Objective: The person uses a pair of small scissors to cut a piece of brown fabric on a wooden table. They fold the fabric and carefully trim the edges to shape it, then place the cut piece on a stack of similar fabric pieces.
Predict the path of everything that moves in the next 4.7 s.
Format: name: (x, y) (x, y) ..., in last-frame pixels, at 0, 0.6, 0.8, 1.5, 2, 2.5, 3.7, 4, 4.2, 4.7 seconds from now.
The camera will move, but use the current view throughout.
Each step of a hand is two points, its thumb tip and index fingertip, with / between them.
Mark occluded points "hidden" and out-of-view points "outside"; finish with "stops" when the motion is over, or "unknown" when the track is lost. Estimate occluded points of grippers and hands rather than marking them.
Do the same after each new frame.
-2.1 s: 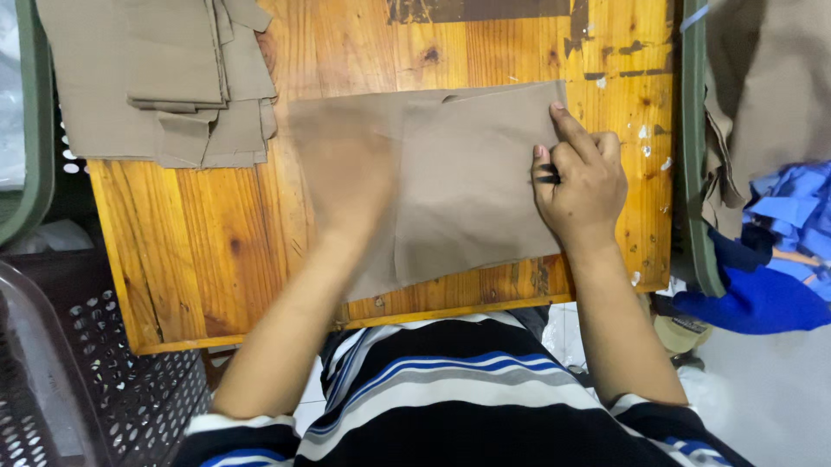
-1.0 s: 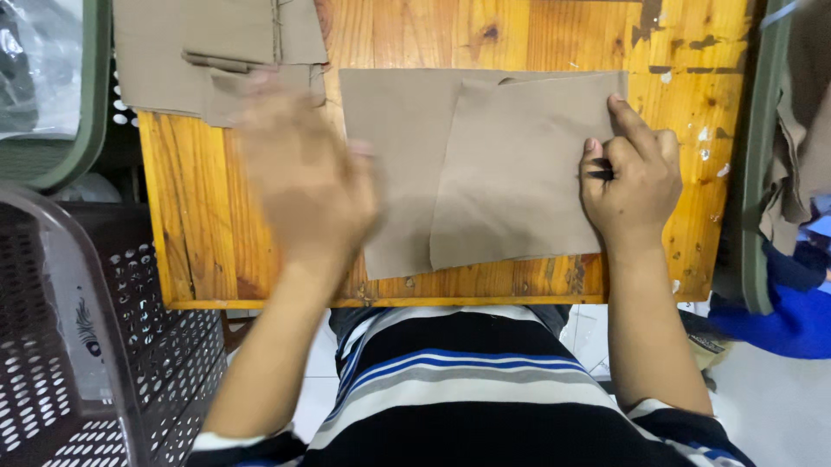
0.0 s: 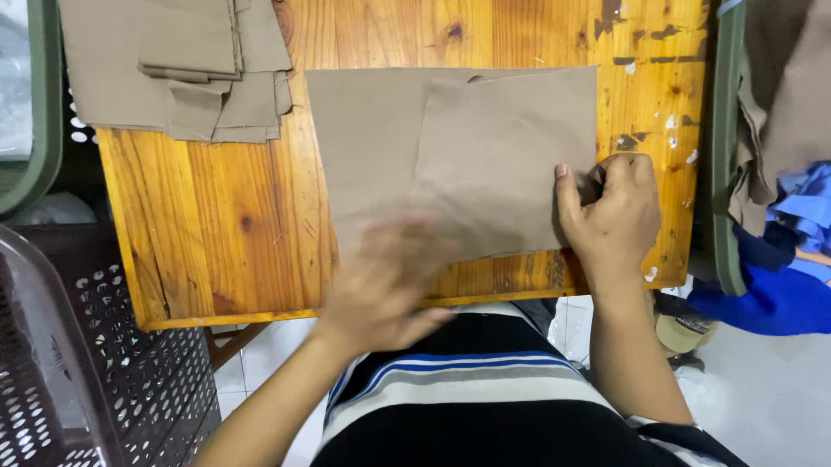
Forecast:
small black thread scissors: (593, 185) (601, 198) (614, 188) (429, 261) (489, 239) (429, 297) (502, 209) (511, 262) (520, 265) (527, 268)
brown fabric panel: (457, 162) (459, 164) (462, 166) (443, 184) (434, 193) (434, 188) (436, 198) (436, 186) (447, 197) (453, 198)
left hand: (451, 317)/(448, 255) (409, 300)/(392, 252) (453, 278)/(440, 202) (402, 184)/(406, 169) (435, 204)/(433, 174) (339, 156)/(328, 152) (374, 161)/(363, 134) (465, 274)/(493, 241) (367, 87)/(364, 40) unknown
right hand: (563, 173)/(600, 185) (571, 181)/(609, 197) (570, 197)/(607, 203) (403, 252)/(421, 257) (460, 214)/(495, 225) (402, 285)/(435, 285) (486, 178)/(512, 201) (444, 289)/(460, 293) (456, 293)/(466, 297) (462, 295)/(466, 294)

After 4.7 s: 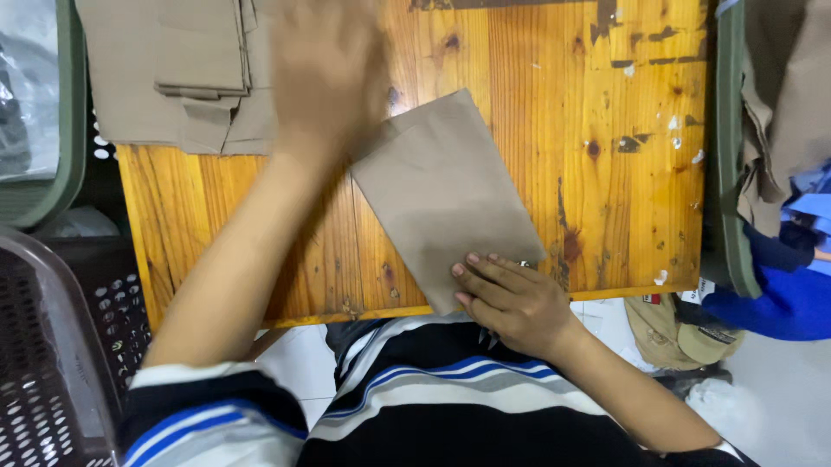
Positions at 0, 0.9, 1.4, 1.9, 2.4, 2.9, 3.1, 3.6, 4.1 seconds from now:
small black thread scissors: (523, 267) (516, 288) (652, 171) (578, 189) (564, 200) (461, 222) (623, 174) (622, 119) (510, 61)
brown fabric panel: (448, 198) (445, 211) (542, 111) (437, 159) (448, 159) (443, 153) (440, 161) (440, 161) (448, 175)
right hand: (459, 295)/(463, 294) (481, 250)/(509, 269) (594, 142)/(639, 185) (580, 147)/(569, 97) (568, 179)/(575, 151) (475, 186)/(470, 160) (621, 158)/(650, 155) (639, 98)/(657, 93) (490, 86)/(469, 37)

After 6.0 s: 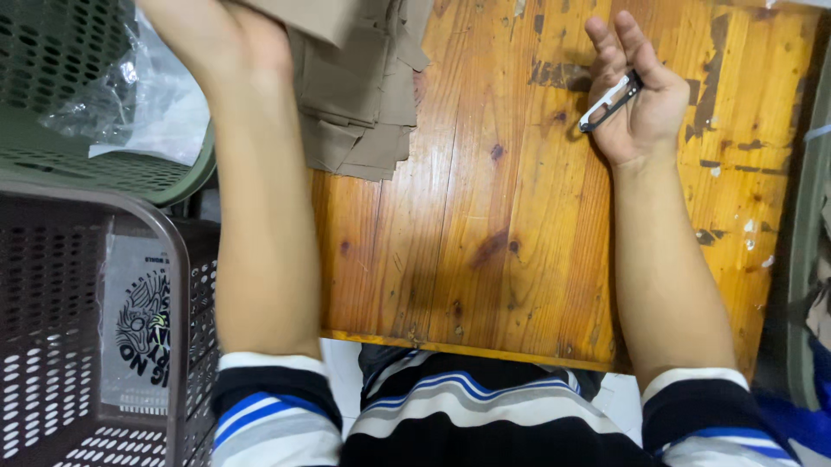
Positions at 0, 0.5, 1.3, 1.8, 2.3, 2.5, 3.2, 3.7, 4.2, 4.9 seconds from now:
small black thread scissors: (610, 102) (607, 107) (602, 107) (467, 224) (545, 94) (501, 267) (718, 270) outside hidden hidden
brown fabric panel: (305, 16) (329, 56) (350, 58) (340, 52) stops
long brown fabric piece with pointed flap: outside outside outside outside outside outside outside outside outside (675, 269)
left hand: outside (268, 102)/(222, 83) (416, 106)/(414, 54) (378, 108)/(357, 37) (376, 109)/(363, 46) (382, 106)/(380, 48) (390, 103)/(404, 59) (458, 106)/(470, 78) (592, 228)/(596, 223) (590, 232)/(591, 209)
right hand: (640, 44)/(620, 21) (636, 47)/(617, 30) (629, 50)/(605, 37) (429, 216)/(399, 238) (561, 32)/(517, 32) (483, 234)/(442, 250) (718, 234)/(647, 232) (805, 247)/(801, 238) outside (737, 245)/(762, 221)

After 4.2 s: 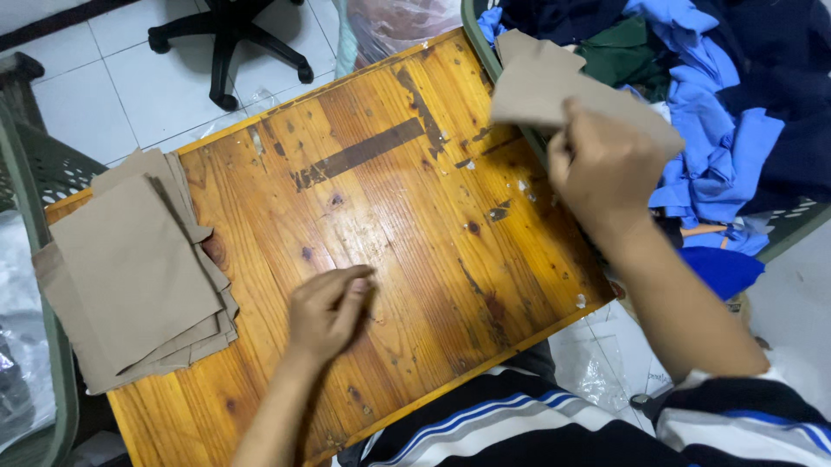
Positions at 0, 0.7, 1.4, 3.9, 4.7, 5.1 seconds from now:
long brown fabric piece with pointed flap: (578, 101) (453, 267) (434, 243) (317, 294) (312, 306) (276, 328)
brown fabric piece with curved tab: hidden (603, 192) (603, 192) hidden (601, 169) (601, 169)
left hand: (363, 283)/(373, 273) (400, 270)/(396, 248) (521, 263)/(491, 262) (136, 362)/(93, 383) (401, 328)/(403, 279) (313, 381)/(316, 307)
right hand: (569, 140)/(568, 117) (481, 222)/(485, 196) (494, 208)/(491, 206) unknown

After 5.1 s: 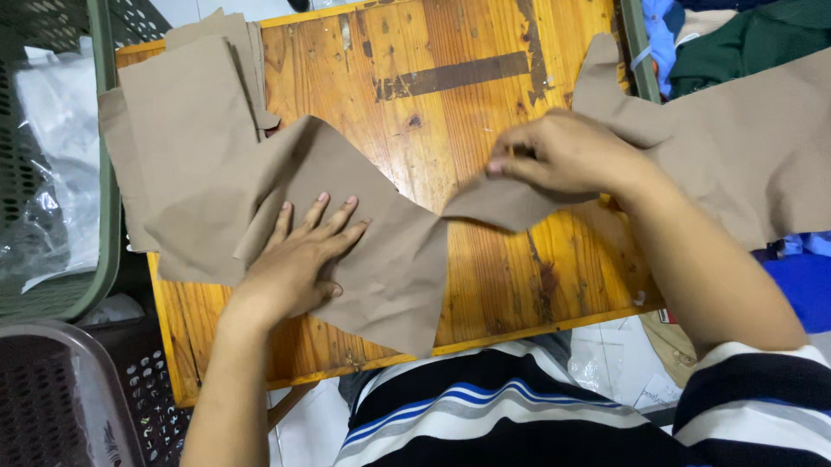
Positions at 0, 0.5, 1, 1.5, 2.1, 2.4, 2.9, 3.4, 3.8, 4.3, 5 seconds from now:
small black thread scissors: hidden hidden (543, 105) (581, 118) (500, 133) (472, 152) (486, 161) (495, 155) (461, 187) (479, 170) (471, 162)
long brown fabric piece with pointed flap: (325, 233) (330, 229) (324, 227) (328, 218) (318, 209) (312, 204) (315, 204) (312, 201) (310, 206) (296, 213) (310, 206)
left hand: (347, 297)/(367, 225) (441, 252)/(397, 184) (437, 234)/(400, 177) (511, 153)/(490, 137) (435, 146)/(423, 132) (402, 141)/(397, 138) (425, 154)/(412, 122) (409, 153)/(404, 121) (406, 159)/(427, 147) (401, 176)/(385, 175) (417, 176)/(413, 162)
right hand: (498, 166)/(510, 170) (525, 190)/(525, 169) (516, 104)/(523, 93) (614, 56)/(574, 77) (504, 115)/(479, 120) (481, 143)/(463, 156) (460, 171)/(465, 178) (473, 161)/(490, 167) (417, 202)/(439, 181) (450, 199)/(446, 187) (459, 146)/(440, 154)

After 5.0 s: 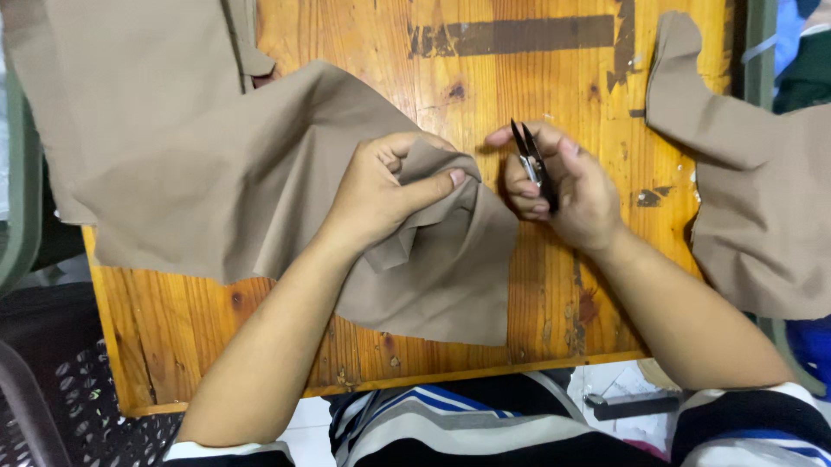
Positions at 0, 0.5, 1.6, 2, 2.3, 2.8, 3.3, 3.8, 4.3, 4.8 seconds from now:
small black thread scissors: (534, 163) (492, 187) (486, 187) (486, 186) (486, 187) (490, 188) (484, 185) (482, 189) (486, 187) (497, 183)
left hand: (465, 177)/(461, 157) (461, 173)/(442, 158) (461, 176)/(433, 166) (462, 178)/(434, 167) (463, 177)/(434, 169) (463, 171)/(456, 174) (463, 186)/(464, 179) (464, 189)/(471, 181) (459, 183)/(468, 175) (459, 185)/(461, 193)
right hand: (524, 141)/(490, 144) (502, 197)/(492, 197) (494, 197)/(498, 212) (497, 196)/(496, 211) (497, 198)/(495, 210) (497, 201)/(498, 204) (495, 194)/(488, 200) (493, 193)/(482, 202) (500, 189)/(489, 203) (499, 189)/(494, 194)

